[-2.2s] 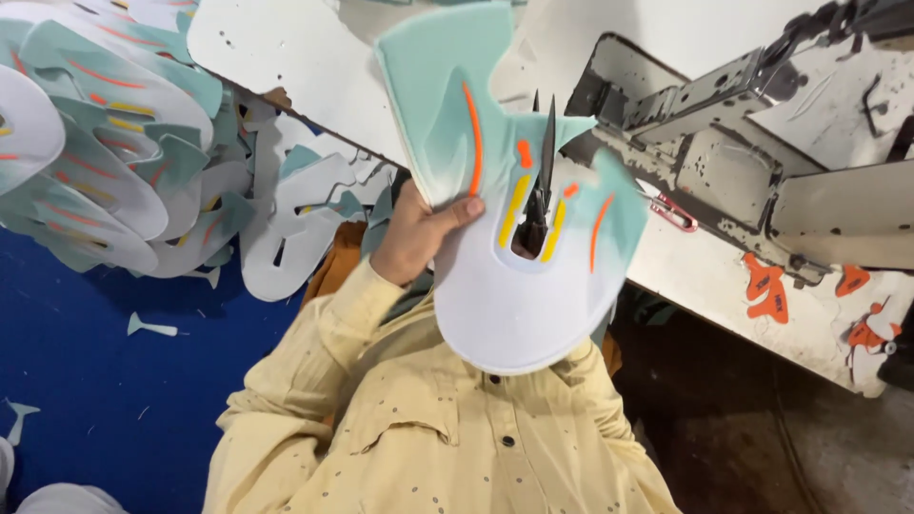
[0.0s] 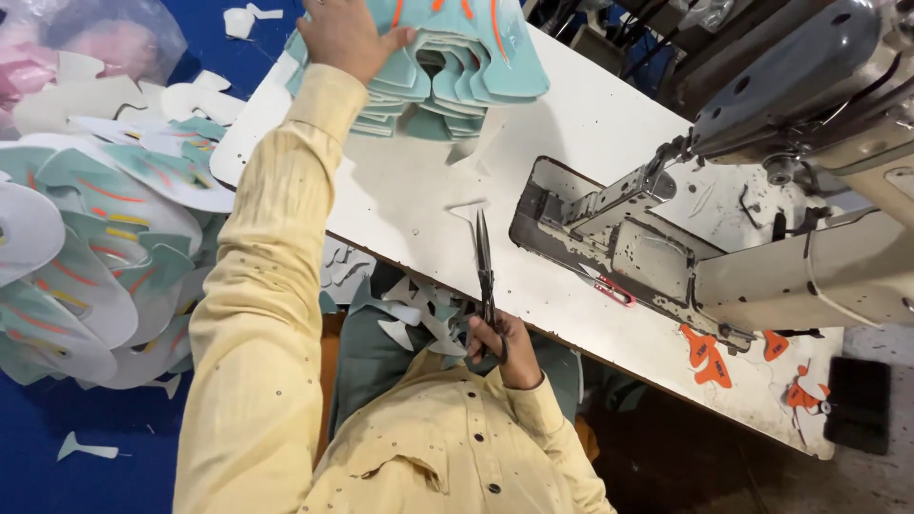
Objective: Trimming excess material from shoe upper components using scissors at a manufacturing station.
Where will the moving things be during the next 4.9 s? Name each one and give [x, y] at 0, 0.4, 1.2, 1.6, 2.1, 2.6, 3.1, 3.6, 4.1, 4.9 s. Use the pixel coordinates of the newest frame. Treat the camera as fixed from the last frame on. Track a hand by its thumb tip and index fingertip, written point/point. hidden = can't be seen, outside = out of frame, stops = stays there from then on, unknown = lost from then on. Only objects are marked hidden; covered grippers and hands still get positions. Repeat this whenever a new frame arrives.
black metal scissors: [486, 283] [486, 278] [474, 275] [477, 286] [485, 295] [492, 293] [490, 294] [485, 296] [481, 314] [492, 269]
mint and white shoe upper: [443, 21] [434, 72] [412, 199] [421, 208] [457, 218] [472, 219] [470, 225] [470, 240] [470, 264] [478, 275]
right hand: [475, 319]/[472, 329] [469, 325]/[470, 323] [461, 363]/[454, 344] [454, 343]/[443, 327] [480, 348]/[472, 343] [487, 341]/[488, 346] [481, 341]/[485, 349] [474, 341]/[480, 350] [468, 344]/[458, 344] [473, 337]/[465, 309]

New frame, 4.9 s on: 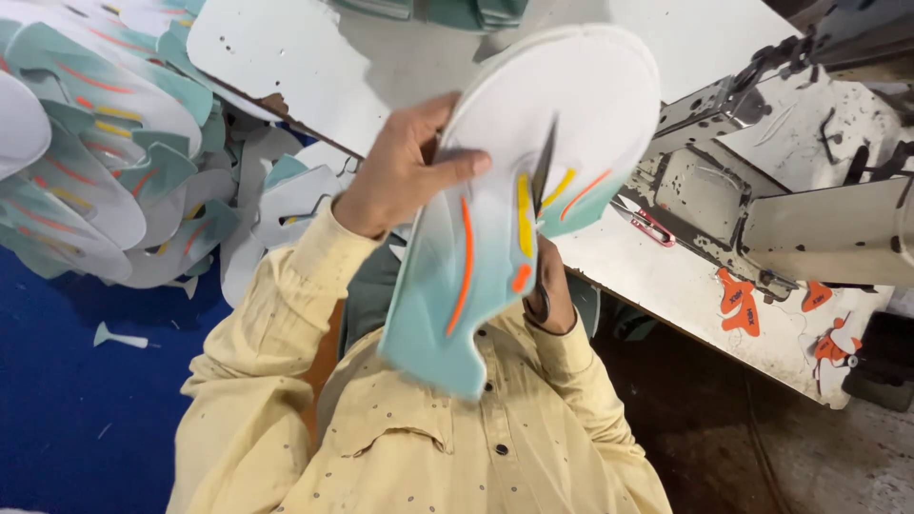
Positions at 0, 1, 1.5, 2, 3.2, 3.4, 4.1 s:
black metal scissors: [538, 193] [548, 176] [535, 193] [541, 184] [541, 202] [537, 202] [532, 204]
mint and white shoe upper: [528, 200] [586, 188] [587, 189] [590, 158] [540, 187] [538, 197] [501, 231]
left hand: [486, 152]/[488, 108] [482, 179]/[481, 136] [481, 177]/[482, 132] [492, 182]/[494, 129] [489, 203]/[496, 190] [484, 208]/[495, 196] [451, 206]/[457, 180]
right hand: [509, 267]/[502, 235] [505, 268]/[495, 265] [507, 274]/[501, 268] [520, 265]/[516, 253] [542, 252]/[535, 222] [540, 252]/[532, 220] [519, 250]/[516, 226]

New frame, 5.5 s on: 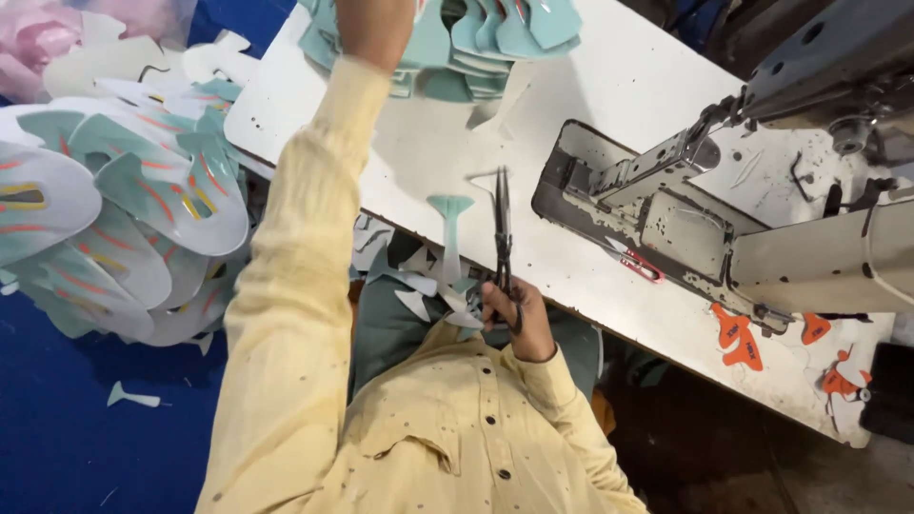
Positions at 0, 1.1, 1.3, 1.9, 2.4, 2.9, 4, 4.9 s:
black metal scissors: [504, 257] [500, 255] [504, 260] [502, 263] [498, 271] [497, 270] [505, 264] [524, 200]
mint and white shoe upper: [457, 17] [454, 163] [463, 180] [490, 188] [488, 204] [487, 213] [501, 229] [553, 210]
right hand: [488, 288]/[486, 300] [486, 286]/[470, 274] [481, 295]/[472, 281] [497, 318]/[488, 309] [488, 313]/[492, 318] [485, 316]/[489, 318] [490, 308]/[489, 311] [503, 310]/[499, 287]

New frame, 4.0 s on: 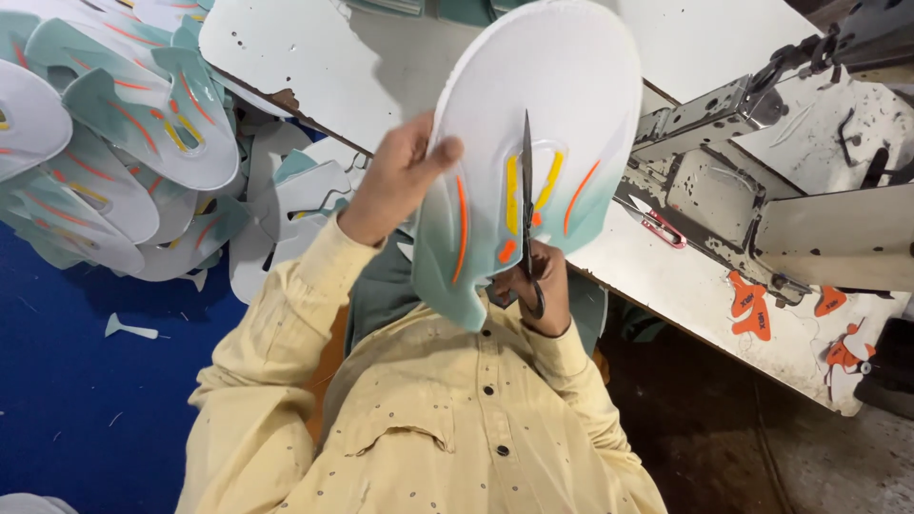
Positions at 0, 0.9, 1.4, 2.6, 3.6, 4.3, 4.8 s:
black metal scissors: [527, 221] [547, 150] [547, 168] [548, 151] [544, 208] [532, 202] [495, 216]
mint and white shoe upper: [526, 183] [587, 164] [597, 167] [550, 128] [536, 217] [492, 237] [201, 124]
left hand: [470, 152]/[473, 126] [488, 203]/[486, 147] [491, 193]/[490, 144] [491, 144]/[496, 121] [495, 209]/[503, 198] [457, 203]/[470, 181] [149, 137]/[49, 84]
right hand: [508, 268]/[506, 271] [516, 268]/[513, 243] [548, 291]/[540, 266] [568, 288]/[543, 264] [556, 256]/[517, 234] [531, 252]/[519, 230] [487, 250]/[487, 258]

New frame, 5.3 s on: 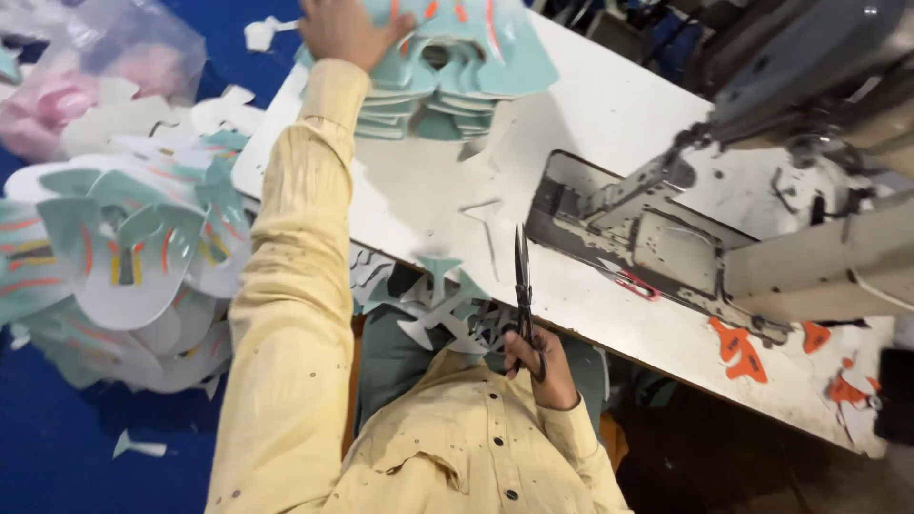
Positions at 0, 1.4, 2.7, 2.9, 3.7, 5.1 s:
black metal scissors: [523, 297] [495, 264] [498, 299] [495, 305] [497, 301] [500, 294]
mint and white shoe upper: [443, 26] [425, 201] [467, 223] [475, 231] [483, 241] [483, 263]
left hand: [410, 18]/outside [400, 265]/[399, 252] [416, 256]/[408, 236] [421, 247]/[412, 217] [429, 255]/[423, 227] [441, 242]/[436, 208]
right hand: [509, 335]/[510, 349] [471, 348]/[456, 337] [492, 352]/[491, 355] [492, 356]/[492, 361] [484, 347]/[490, 353] [481, 353]/[479, 343]

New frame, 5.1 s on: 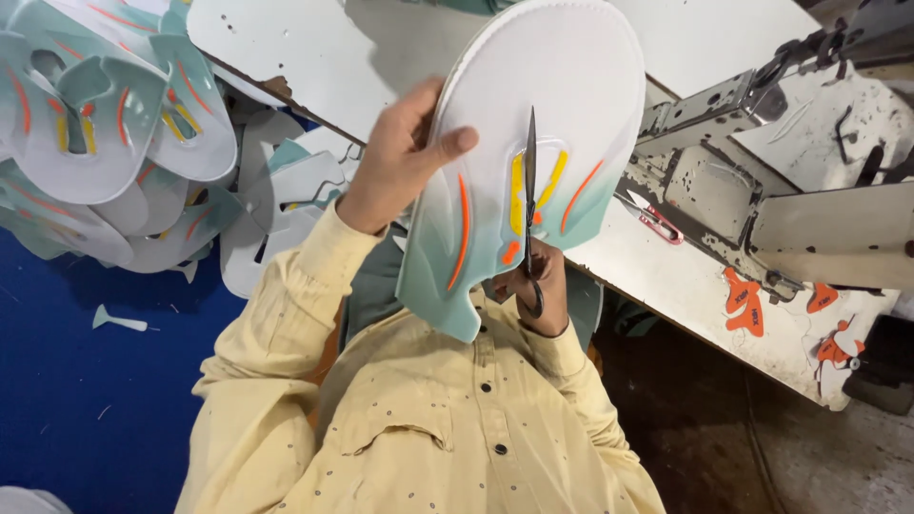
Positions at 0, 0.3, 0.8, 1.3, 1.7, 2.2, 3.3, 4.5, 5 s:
black metal scissors: [530, 214] [541, 154] [539, 141] [535, 159] [533, 175] [550, 161] [543, 199] [508, 167] [517, 199]
mint and white shoe upper: [528, 178] [553, 185] [581, 155] [585, 157] [586, 171] [580, 134] [537, 187] [461, 225] [54, 122]
left hand: [482, 146]/[478, 100] [481, 165]/[480, 117] [475, 190]/[477, 141] [470, 183]/[465, 130] [486, 170]/[483, 134] [499, 177]/[496, 122] [494, 194]/[496, 173] [404, 193]/[411, 158] unknown
right hand: [500, 276]/[500, 265] [505, 247]/[494, 227] [499, 256]/[495, 251] [504, 267]/[500, 270] [507, 267]/[503, 254] [524, 266]/[513, 249] [544, 258]/[513, 238] [495, 258]/[506, 221] [499, 242]/[498, 253]

